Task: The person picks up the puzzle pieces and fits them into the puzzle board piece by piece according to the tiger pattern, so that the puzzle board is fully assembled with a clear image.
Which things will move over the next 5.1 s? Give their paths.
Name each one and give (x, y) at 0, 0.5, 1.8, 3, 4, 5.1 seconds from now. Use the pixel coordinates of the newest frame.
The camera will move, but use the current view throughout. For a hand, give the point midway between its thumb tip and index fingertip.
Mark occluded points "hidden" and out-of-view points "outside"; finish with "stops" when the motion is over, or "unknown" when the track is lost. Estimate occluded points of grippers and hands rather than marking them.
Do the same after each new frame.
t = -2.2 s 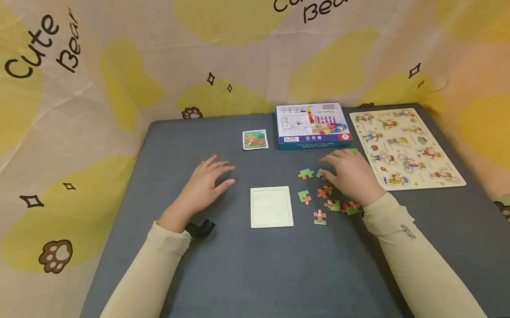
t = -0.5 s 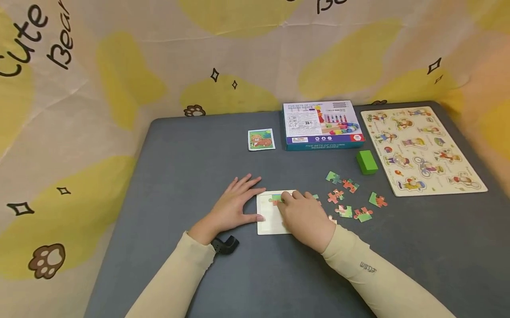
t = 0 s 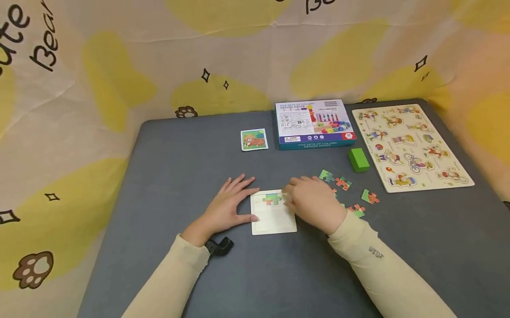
corner puzzle piece with dark green leaves: (326, 176) (323, 175) (284, 199) stops
green corner puzzle piece with tiger ear: (308, 200) (308, 200) hidden hidden (306, 203) (260, 203)
right hand: (285, 199) (322, 179) (281, 197) (278, 202) (300, 204) (263, 208)

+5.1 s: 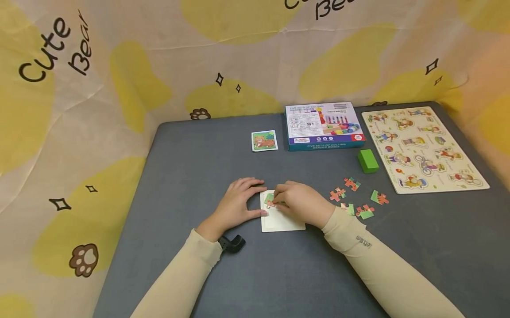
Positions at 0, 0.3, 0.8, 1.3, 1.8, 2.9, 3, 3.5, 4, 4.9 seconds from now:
orange center puzzle piece: (338, 194) (338, 194) (338, 194) (338, 194) (338, 194) (337, 193) (336, 195) (337, 195) (313, 187) (291, 195)
right hand: (272, 206) (271, 204) (272, 203) (275, 202) (276, 204) (329, 196) (332, 197) (332, 195) (311, 190) (284, 195)

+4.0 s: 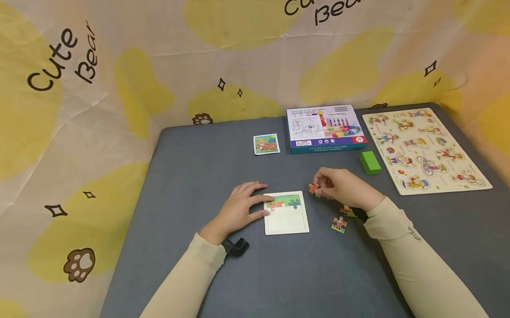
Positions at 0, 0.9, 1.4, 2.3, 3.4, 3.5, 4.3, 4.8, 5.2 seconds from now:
orange center puzzle piece: (316, 189) (294, 198) (287, 208) (284, 211) stops
orange and teal edge puzzle piece: (354, 185) (354, 185) (354, 185) (354, 185) (350, 186) (351, 187) (292, 207) stops
right hand: (314, 192) (287, 198) (284, 209) (282, 219) (347, 190) (347, 192) (290, 209) stops

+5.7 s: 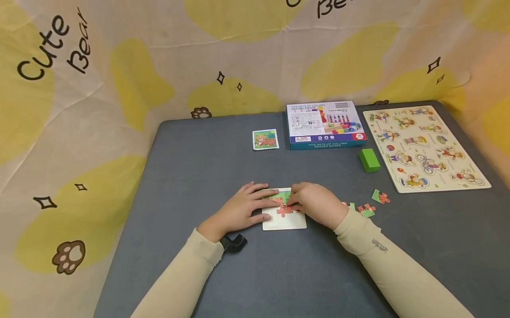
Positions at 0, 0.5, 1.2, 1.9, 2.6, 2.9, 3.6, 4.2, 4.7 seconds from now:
puzzle piece with tiger cheek: (339, 221) (339, 221) (331, 222) (324, 223) (298, 207) (289, 207) (273, 208) stops
left hand: (272, 212) (272, 211) (272, 212) (272, 210) (269, 205) (268, 202) (260, 195) (263, 198) (263, 198)
right hand: (288, 210) (291, 216) (326, 223) (321, 222) (290, 208) (286, 208) (268, 207) (281, 211) (281, 211)

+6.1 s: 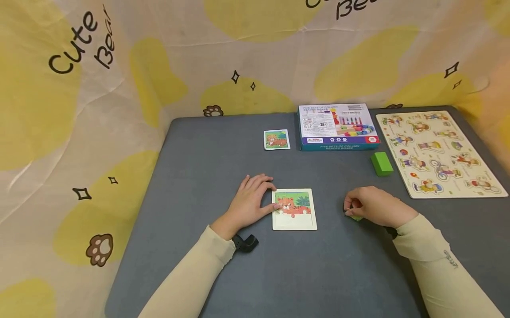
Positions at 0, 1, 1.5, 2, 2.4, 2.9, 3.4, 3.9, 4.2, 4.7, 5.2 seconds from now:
green corner puzzle piece with tiger paw: (355, 214) (288, 201) (283, 217) stops
puzzle piece with tiger legs and grass: (378, 213) (378, 213) (378, 213) (378, 213) (378, 213) (378, 213) (378, 213) (372, 210) (376, 213) (333, 207) (292, 215)
right hand: (343, 214) (289, 201) (281, 215) (284, 221) (284, 228) (282, 227) (284, 227) (364, 213) (371, 217) (331, 213) (290, 217)

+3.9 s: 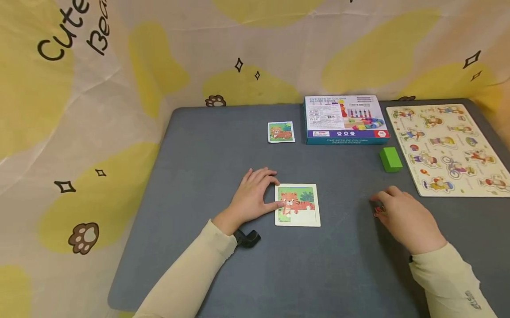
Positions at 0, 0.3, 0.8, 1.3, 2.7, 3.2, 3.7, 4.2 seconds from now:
puzzle piece with tiger legs and grass: (379, 209) (384, 213) (339, 206) (296, 212) stops
green and orange corner puzzle piece: (401, 199) (401, 199) (401, 199) (401, 199) (401, 199) (401, 199) (396, 202) (391, 205)
right hand: (370, 212) (378, 216) (337, 211) (294, 215) (291, 222) (296, 231) (374, 201) (380, 206)

